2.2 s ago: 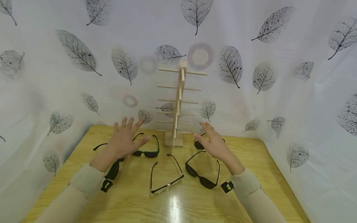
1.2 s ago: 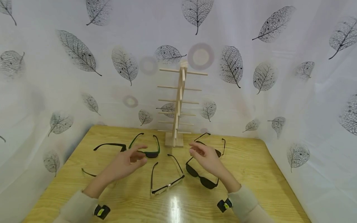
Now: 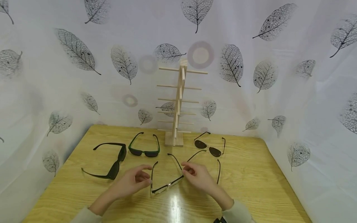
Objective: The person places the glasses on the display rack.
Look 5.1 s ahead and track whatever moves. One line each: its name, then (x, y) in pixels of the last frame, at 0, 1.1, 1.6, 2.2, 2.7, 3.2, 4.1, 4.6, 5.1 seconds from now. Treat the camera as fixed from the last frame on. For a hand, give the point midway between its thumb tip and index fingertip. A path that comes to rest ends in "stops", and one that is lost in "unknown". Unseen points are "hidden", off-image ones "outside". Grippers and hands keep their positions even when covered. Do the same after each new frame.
clear-lens eyeglasses: (169, 185) (169, 185) (168, 184) (168, 184) (168, 182) (170, 176) (174, 161) (176, 153) (176, 146)
left hand: (152, 175) (156, 187) (155, 185) (155, 184) (154, 180) (156, 171) (160, 155) (162, 145) (162, 139)
right hand: (181, 168) (178, 175) (178, 175) (178, 175) (180, 173) (183, 169) (188, 156) (191, 148) (190, 142)

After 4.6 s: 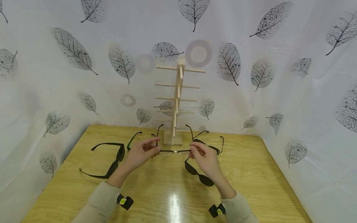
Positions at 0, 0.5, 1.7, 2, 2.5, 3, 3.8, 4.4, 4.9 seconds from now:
clear-lens eyeglasses: (175, 152) (175, 145) (175, 136) stops
left hand: (160, 144) (161, 138) (161, 128) stops
right hand: (189, 147) (189, 140) (187, 133) stops

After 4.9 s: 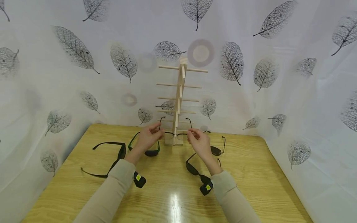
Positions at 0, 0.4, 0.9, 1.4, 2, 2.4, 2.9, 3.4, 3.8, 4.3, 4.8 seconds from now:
left hand: (162, 127) (163, 127) (159, 130) (163, 146) (175, 153) (181, 154) (189, 156) (191, 158) (191, 160) stops
right hand: (187, 131) (187, 131) (192, 132) (201, 141) (209, 153) (215, 160) (219, 168) (217, 173) stops

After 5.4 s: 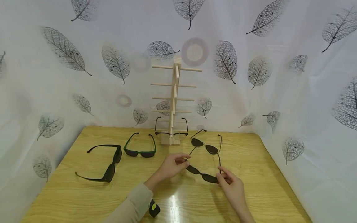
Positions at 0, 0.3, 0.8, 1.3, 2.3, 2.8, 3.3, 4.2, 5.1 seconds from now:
black sunglasses: (201, 173) (202, 172) (203, 166) (199, 157) (184, 145) (178, 140) (174, 135) (172, 127) (173, 125)
left hand: (191, 161) (191, 159) (191, 154) (184, 145) (167, 136) (160, 132) (157, 127) (157, 120) (157, 117)
right hand: (217, 170) (219, 168) (221, 160) (216, 150) (201, 137) (195, 131) (190, 125) (188, 118) (186, 117)

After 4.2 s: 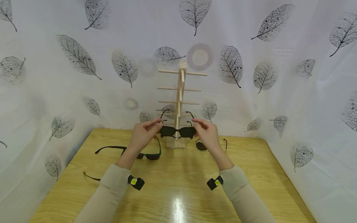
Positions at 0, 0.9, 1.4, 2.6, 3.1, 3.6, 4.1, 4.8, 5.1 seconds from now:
left hand: (162, 122) (163, 119) (163, 120) (163, 120) (158, 122) (150, 129) (142, 136) (136, 141) (134, 143)
right hand: (192, 121) (191, 120) (190, 120) (191, 119) (193, 120) (195, 125) (190, 135) (175, 147) (168, 150)

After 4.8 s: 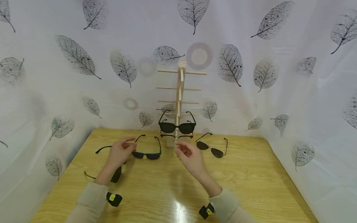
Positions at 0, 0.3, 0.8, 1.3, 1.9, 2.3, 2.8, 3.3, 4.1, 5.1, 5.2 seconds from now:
green-framed sunglasses: (145, 154) (145, 154) (145, 154) (145, 154) (145, 154) (145, 155) (146, 155) (146, 154) (141, 154) (137, 148) (138, 147)
left hand: (135, 141) (133, 143) (132, 145) (133, 147) (135, 149) (135, 150) (135, 151) (134, 149) (129, 149) (121, 140) (122, 139)
right hand: (175, 147) (168, 150) (164, 152) (163, 152) (159, 151) (158, 151) (158, 151) (158, 149) (154, 148) (151, 141) (153, 140)

